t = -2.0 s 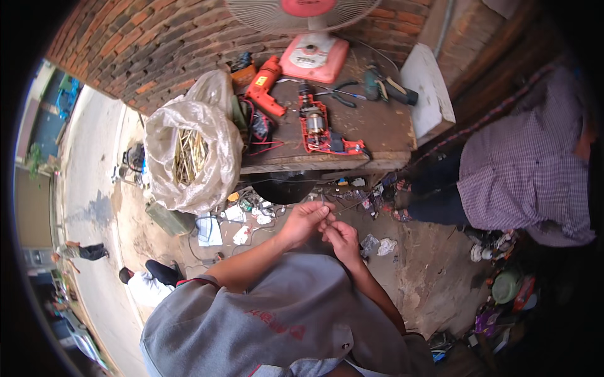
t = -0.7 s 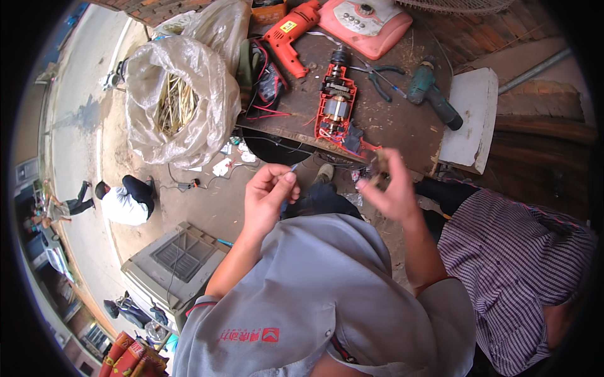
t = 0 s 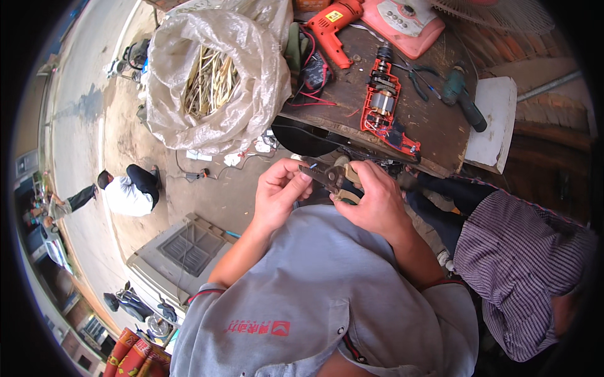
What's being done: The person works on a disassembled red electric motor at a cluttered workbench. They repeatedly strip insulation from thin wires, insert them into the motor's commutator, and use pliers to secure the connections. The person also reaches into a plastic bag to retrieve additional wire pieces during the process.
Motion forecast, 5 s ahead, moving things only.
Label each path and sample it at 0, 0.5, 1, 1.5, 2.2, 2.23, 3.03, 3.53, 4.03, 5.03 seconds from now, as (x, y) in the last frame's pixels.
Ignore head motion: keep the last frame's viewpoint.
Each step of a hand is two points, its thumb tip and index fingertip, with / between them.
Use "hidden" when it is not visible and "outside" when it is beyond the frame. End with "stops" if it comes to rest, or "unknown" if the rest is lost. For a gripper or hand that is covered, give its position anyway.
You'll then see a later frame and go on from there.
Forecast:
short blue wire: (311, 168) (235, 221) (187, 256) (209, 234) (282, 187) (285, 185) (355, 143) (355, 140) (362, 140) (359, 146)
snips with green and cream handles: (338, 181) (233, 209) (212, 224) (228, 226) (441, 144) (441, 143) (445, 137) stops
left hand: (305, 174)/(308, 170) (223, 215)/(219, 225) (191, 263)/(189, 253) (207, 237)/(212, 231) (293, 180)/(295, 182) (302, 179)/(304, 180) (360, 144)/(363, 147) (356, 140)/(361, 142) (362, 140)/(365, 143) (364, 138)/(368, 141)
right hand: (339, 195)/(351, 168) (248, 226)/(244, 208) (225, 240)/(213, 218) (244, 242)/(228, 219) (427, 144)/(447, 137) (429, 143)/(449, 136) (374, 140)/(378, 134) (374, 140)/(377, 139) (369, 142)/(369, 141) (372, 146)/(376, 143)

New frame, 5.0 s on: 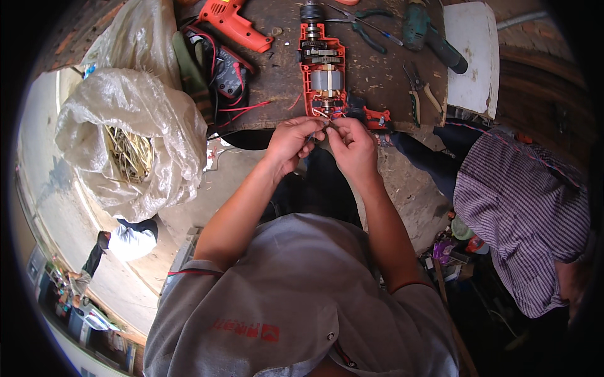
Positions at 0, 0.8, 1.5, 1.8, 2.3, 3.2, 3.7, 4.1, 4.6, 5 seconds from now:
short blue wire: (315, 134) (320, 130) (318, 120) (315, 122) (313, 121) hidden hidden (314, 123) (330, 150) (296, 164)
short white insulating sleeve: (321, 112) (321, 112) (321, 112) (321, 112) (321, 112) (320, 111) (361, 112) (357, 127) (349, 150) (394, 84)
left hand: (318, 124)/(324, 124) (319, 123)/(325, 122) (316, 122)/(317, 117) (312, 126)/(312, 122) (309, 126)/(310, 118) (315, 101)/(311, 100) (314, 102)/(310, 101) (315, 131)/(320, 122) (324, 156)/(332, 151) (294, 174)/(299, 169)
right hand: (330, 130)/(335, 124) (331, 126)/(331, 124) (328, 125)/(330, 120) (333, 125)/(340, 118) (325, 115)/(330, 118) (320, 115)/(329, 115) (362, 118)/(363, 118) (363, 129)/(360, 129) (355, 148)/(351, 146) (396, 89)/(390, 91)

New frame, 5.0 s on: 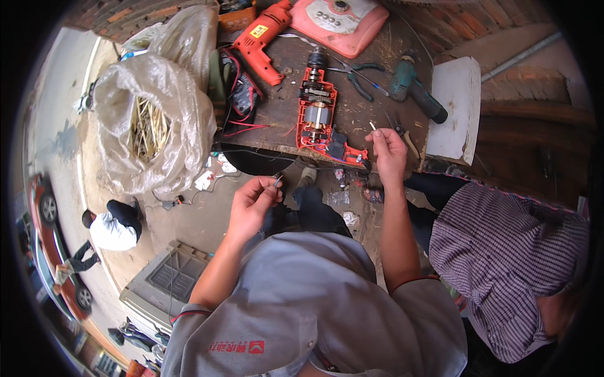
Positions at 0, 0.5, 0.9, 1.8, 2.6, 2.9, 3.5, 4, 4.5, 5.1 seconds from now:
short blue wire: (278, 179) (245, 194) (151, 178) hidden (144, 148) (148, 149) (156, 163) (163, 173) (151, 175) (149, 170)
snips with green and cream handles: (401, 135) (401, 135) (401, 135) (401, 135) (401, 135) (401, 135) (410, 145) (390, 133) (178, 183) (154, 178)
short white insulating sleeve: (373, 126) (281, 141) (278, 97) (161, 132) (145, 137) (140, 140) hidden hidden hidden hidden
long cream insulating tube: hidden hidden hidden hidden (137, 115) (139, 115) (167, 141) (163, 138) (158, 137) (157, 132)
left hand: (275, 186)/(280, 184) (242, 201)/(247, 196) (158, 174)/(161, 173) (161, 140)/(159, 143) (144, 127)/(143, 141) (147, 130)/(150, 141) (164, 163)/(171, 160) (170, 169)/(173, 172) (162, 172)/(165, 175) (158, 167)/(162, 171)
right hand: (375, 133)/(371, 135) (287, 147)/(288, 148) (282, 104)/(285, 106) (168, 136)/(169, 130) (151, 147)/(156, 142) (147, 144)/(151, 141) (396, 143)/(423, 141) (376, 145)/(380, 135) (187, 196)/(194, 194) (166, 181)/(178, 186)

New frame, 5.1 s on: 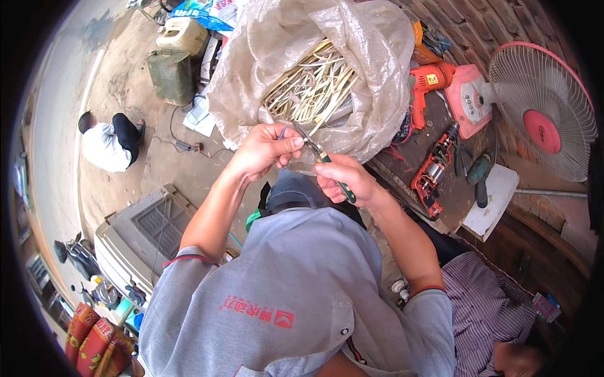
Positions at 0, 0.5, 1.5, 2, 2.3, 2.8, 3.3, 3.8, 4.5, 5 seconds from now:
short blue wire: (282, 133) (274, 137) (409, 240) (421, 249) (420, 251) (418, 252) (411, 256) (404, 250) (401, 251) (407, 252)
snips with green and cream handles: (324, 160) (323, 156) (459, 209) stops
short cream tube piece: hidden (294, 139) (417, 246) (438, 255) (427, 249) (423, 252) hidden hidden hidden (412, 252)
left hand: (303, 139)/(300, 144) (291, 141)/(292, 146) (416, 246)/(413, 247) (427, 256)/(424, 254) (420, 255)/(420, 252) (416, 256)/(412, 257) (399, 263)/(396, 259) (388, 257)/(385, 255) (408, 253)/(405, 245) (402, 256)/(404, 251)
right hand: (317, 164)/(323, 175) (316, 159)/(303, 167) (439, 228)/(441, 216) (436, 254)/(439, 250) (429, 249)/(429, 246) (425, 253)/(424, 248) (429, 248)/(426, 250) (422, 243)/(421, 247) (415, 245)/(413, 246) (413, 252)/(413, 252)

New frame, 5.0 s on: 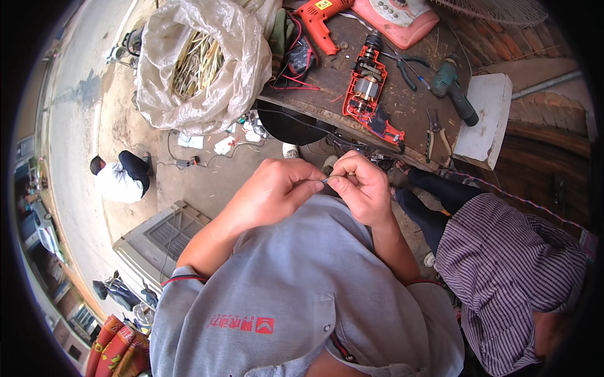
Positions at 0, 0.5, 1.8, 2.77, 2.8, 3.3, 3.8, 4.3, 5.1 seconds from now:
short blue wire: (323, 181) (308, 186) (322, 175) (322, 175) (322, 175) (321, 178) (317, 179) (316, 176) (315, 172)
short cream tube piece: (330, 179) (334, 181) (335, 175) (344, 176) (344, 177) (339, 179) (334, 179) (339, 174) (327, 172)
left hand: (317, 187)/(320, 180) (317, 196)/(316, 184) (312, 181)/(311, 172) (312, 181)/(312, 172) (312, 181)/(312, 173) (311, 183)/(312, 176) (311, 186)/(310, 176) (321, 190)/(320, 180) (313, 184)/(308, 177)
right hand: (332, 178)/(334, 179) (324, 185)/(327, 184) (336, 179)/(336, 173) (334, 180)/(336, 173) (334, 180)/(336, 173) (330, 183)/(331, 176) (327, 182)/(329, 173) (339, 180)/(339, 173) (331, 174)/(331, 166)

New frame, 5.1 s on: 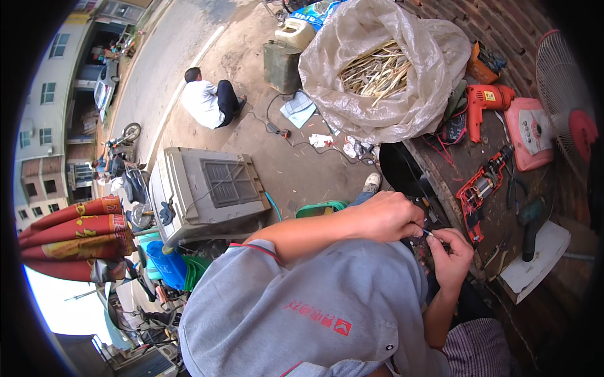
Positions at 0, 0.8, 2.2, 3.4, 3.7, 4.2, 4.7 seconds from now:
short cream tube piece: (431, 236) (411, 241) (205, 110) (199, 82) (199, 86) (196, 112) (195, 125)
left hand: (418, 238)/(415, 230) (405, 248)/(404, 242) (204, 120)/(207, 121) (197, 90)/(199, 92) (197, 92)/(200, 94) (195, 118)/(199, 120) (193, 129)/(198, 128)
right hand: (431, 238)/(435, 232) (414, 246)/(416, 241) (203, 102)/(206, 101) (199, 74)/(201, 73) (199, 79)/(200, 78) (193, 108)/(194, 106) (193, 124)/(194, 122)

